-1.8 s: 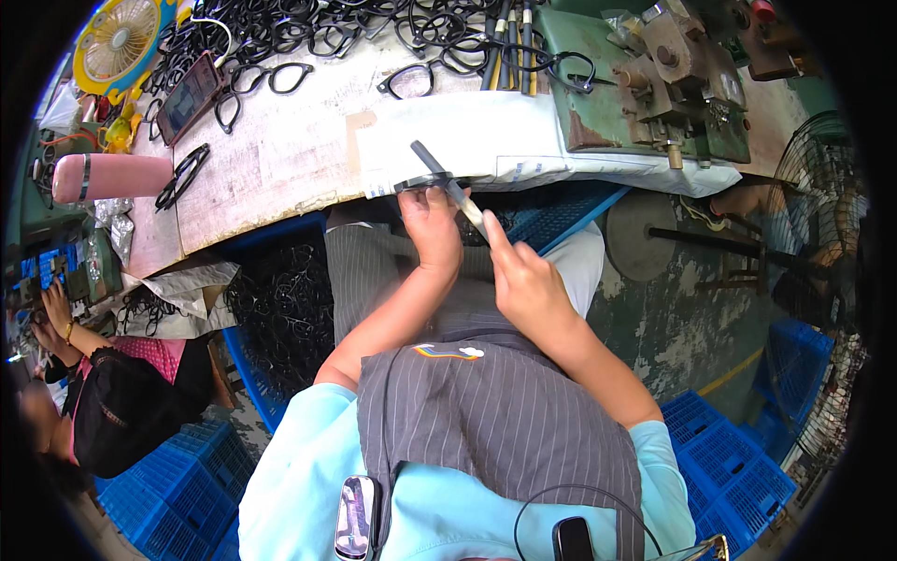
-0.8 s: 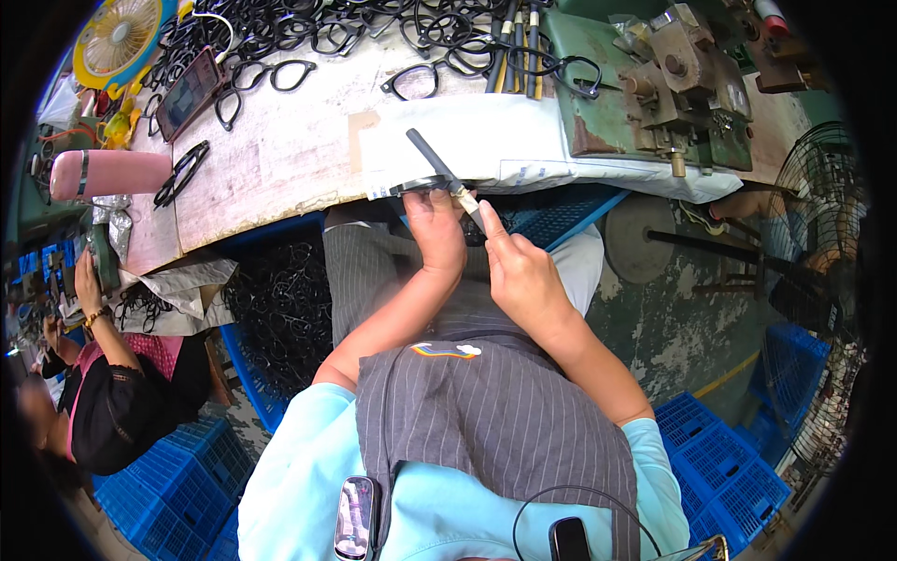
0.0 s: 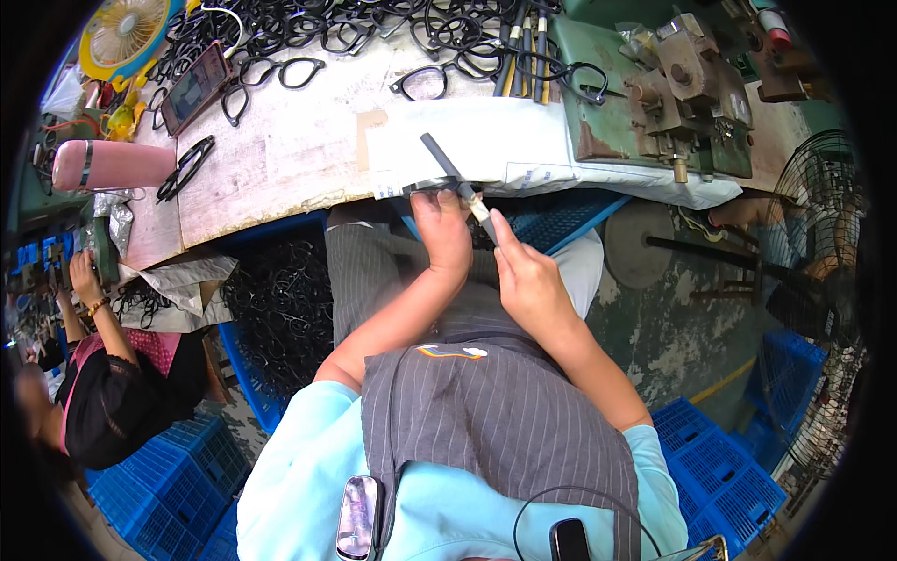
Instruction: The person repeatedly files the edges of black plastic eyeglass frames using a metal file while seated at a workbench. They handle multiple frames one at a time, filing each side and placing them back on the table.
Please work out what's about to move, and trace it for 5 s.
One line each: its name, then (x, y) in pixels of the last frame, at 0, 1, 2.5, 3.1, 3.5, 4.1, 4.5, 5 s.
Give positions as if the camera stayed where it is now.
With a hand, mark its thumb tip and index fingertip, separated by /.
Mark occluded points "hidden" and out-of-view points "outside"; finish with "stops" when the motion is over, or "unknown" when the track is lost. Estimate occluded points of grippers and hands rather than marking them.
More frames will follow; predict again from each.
metal hand file with taped band: (469, 196) (482, 219) (467, 206) (476, 179) (509, 204) (480, 218) (505, 208) (522, 181)
black plastic eyeglass frame: (432, 184) (430, 187) (426, 184) (436, 176) (441, 172) (447, 223) (468, 225) (473, 238)
left hand: (445, 184)/(440, 177) (446, 184)/(437, 174) (437, 181)/(436, 176) (442, 179)/(437, 174) (440, 184)/(447, 188) (442, 236)/(456, 239) (461, 241)/(474, 239) (450, 237)/(464, 221)
right hand: (503, 265)/(500, 220) (506, 269)/(505, 225) (510, 269)/(503, 222) (514, 247)/(505, 196) (519, 271)/(532, 224) (475, 279)/(487, 267) (492, 271)/(500, 267) (514, 264)/(511, 276)

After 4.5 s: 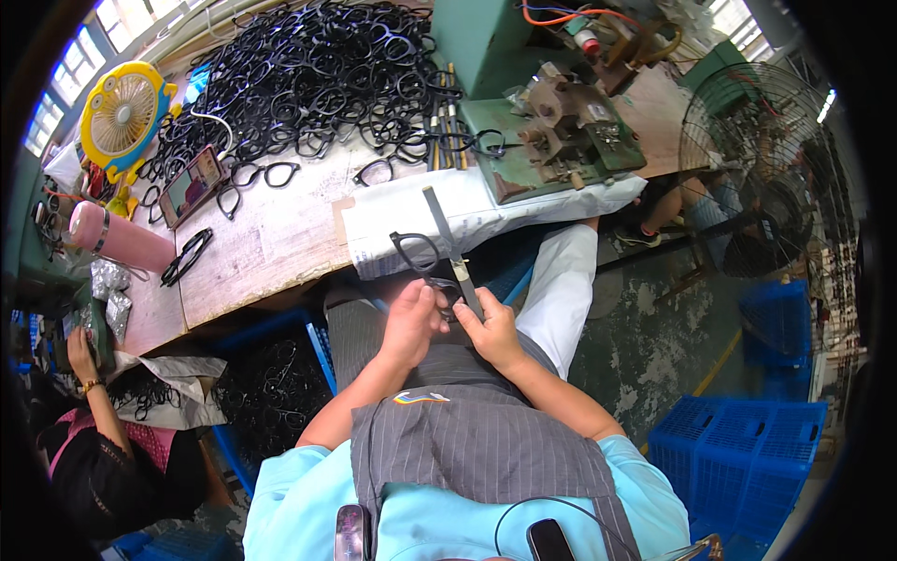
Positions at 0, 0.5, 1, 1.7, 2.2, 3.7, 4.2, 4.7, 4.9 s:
metal hand file with taped band: (454, 254) (460, 225) (432, 250) (448, 264) (427, 262) (443, 280) (436, 270) (424, 256) (441, 277)
black plastic eyeglass frame: (429, 275) (435, 282) (391, 259) (400, 253) (405, 251) (399, 255) stops
left hand: (427, 288)/(436, 286) (417, 288)/(425, 269) (396, 262)/(406, 267) (403, 258)/(403, 257) stops
right hand: (456, 305)/(462, 302) (470, 286)/(471, 297) (452, 291)/(454, 293) (476, 308)/(466, 271) (466, 305)/(448, 267) (474, 312)/(458, 275) (466, 304)/(452, 267) stops

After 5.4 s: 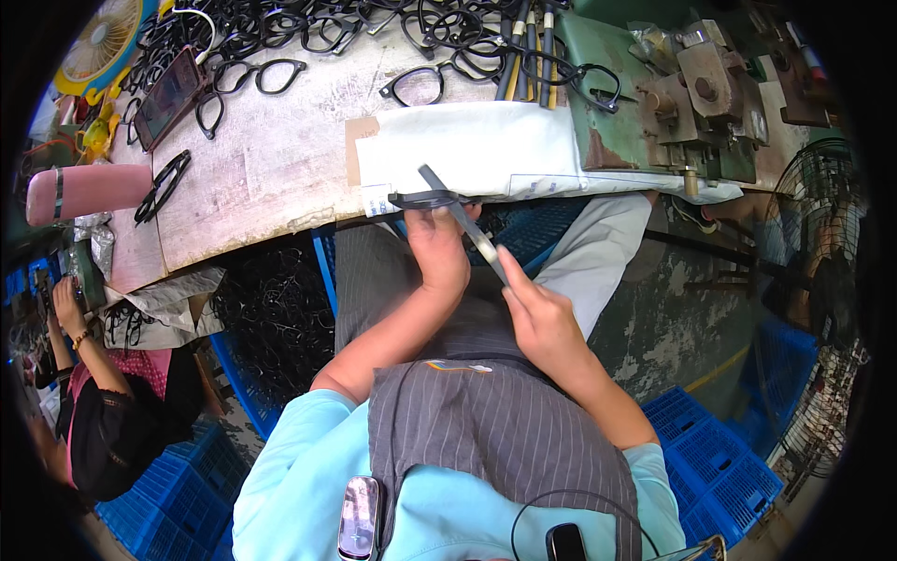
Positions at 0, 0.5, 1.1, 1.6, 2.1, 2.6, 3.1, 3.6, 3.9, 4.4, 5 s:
metal hand file with taped band: (478, 237) (474, 197) (483, 250) (479, 233) (481, 197) (478, 208) (483, 216) (487, 243) (480, 240) (482, 237) (473, 218)
black plastic eyeglass frame: (425, 199) (431, 198) (427, 199) (423, 198) (433, 195) (441, 190) stops
right hand: (503, 292)/(499, 242) (505, 276)/(507, 226) (503, 296)/(500, 247) (503, 289)/(502, 239) (506, 269)/(506, 221) (502, 280)/(502, 232) (501, 284)/(504, 235) (500, 290)/(505, 242) (499, 289)/(501, 242) (499, 291)/(503, 240) (503, 277)/(503, 230)

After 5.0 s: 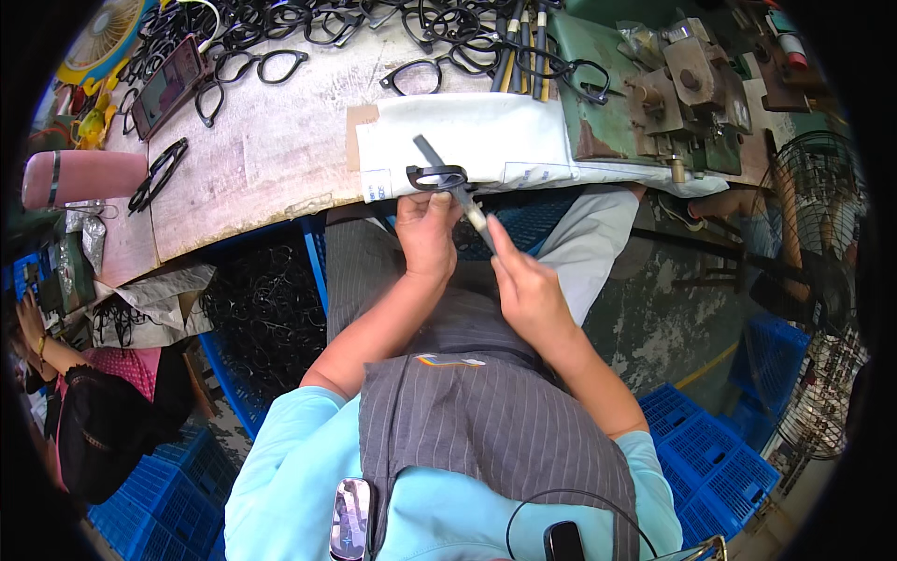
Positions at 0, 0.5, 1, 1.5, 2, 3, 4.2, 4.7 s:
metal hand file with taped band: (468, 206) (465, 207) (489, 202) (495, 190) (523, 186) (517, 184) (552, 185) (534, 191)
black plastic eyeglass frame: (437, 180) (436, 180) (440, 179) (441, 178) (369, 213) hidden hidden hidden
black plastic eyeglass frame: hidden hidden hidden hidden hidden (365, 47) (426, 188) (425, 187)
left hand: (441, 188)/(437, 190) (437, 188)/(436, 188) (440, 185)/(438, 187) (438, 187)/(435, 186) (454, 220)/(455, 204) (375, 47)/(363, 55) (433, 194)/(443, 204) (434, 198)/(439, 199)
right hand: (498, 265)/(498, 217) (496, 269)/(490, 223) (516, 272)/(513, 226) (518, 252)/(516, 211) (532, 240)/(544, 202) (522, 234)/(536, 198) (566, 237)/(534, 217) (558, 239)/(529, 224)

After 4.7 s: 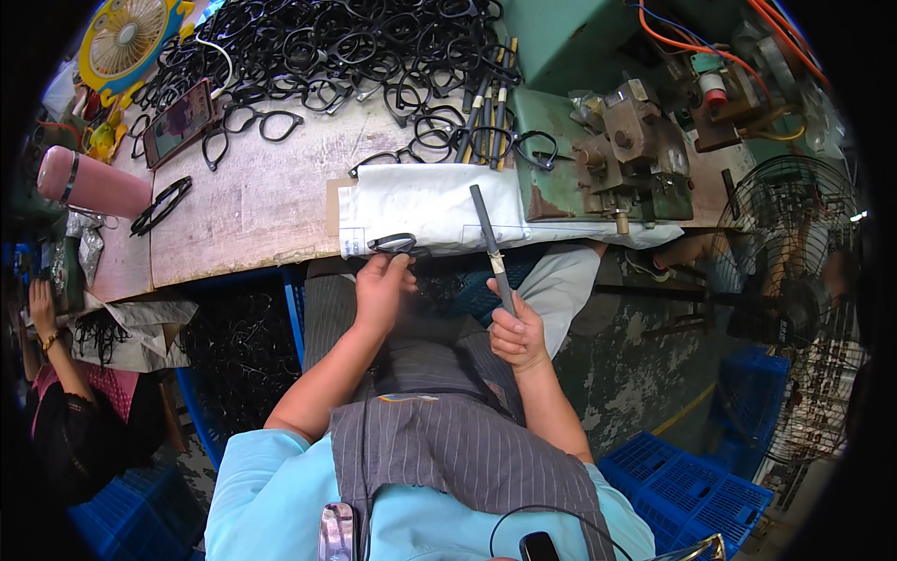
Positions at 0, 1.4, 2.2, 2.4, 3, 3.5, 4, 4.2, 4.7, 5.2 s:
metal hand file with taped band: (493, 251) (447, 276) (471, 281) (488, 274) (465, 262) (453, 292) (451, 286) (434, 257) (446, 254) (442, 257)
black plastic eyeglass frame: (397, 247) (400, 255) (417, 324) (404, 280) (413, 242) (421, 244) (415, 249) (405, 244) stops
left hand: (404, 257)/(408, 258) (428, 262)/(431, 269) (417, 306)/(413, 302) (423, 298)/(412, 294) (407, 248)/(418, 255) (413, 247)/(419, 245) stops
right hand: (516, 293)/(488, 280) (468, 328)/(462, 296) (485, 338)/(488, 302) (502, 327)/(506, 295) (479, 317)/(482, 283) (474, 346)/(472, 306) (473, 339)/(470, 296) (467, 316)/(458, 274) (472, 313)/(467, 269) (469, 315)/(465, 271)

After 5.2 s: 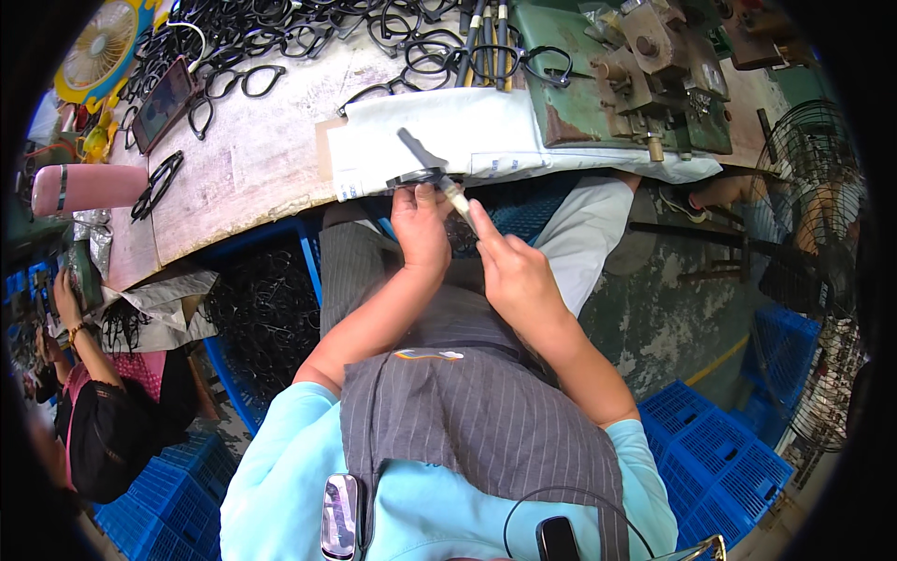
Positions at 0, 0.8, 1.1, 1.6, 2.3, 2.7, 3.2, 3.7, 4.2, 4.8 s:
metal hand file with taped band: (451, 192) (441, 173) (458, 220) (484, 228) (449, 194) (459, 189) (453, 192) (465, 197) (466, 215) (466, 185)
black plastic eyeglass frame: (418, 178) (411, 182) (406, 182) (408, 187) (401, 190) (402, 190) stops
right hand: (487, 255)/(477, 206) (477, 237)/(467, 189) (494, 292)/(485, 246) (512, 286)/(508, 237) (488, 262)/(478, 215) (494, 258)/(487, 210) (487, 259)/(480, 209) (492, 267)/(486, 217) (495, 270)/(489, 218) (500, 249)/(492, 199)

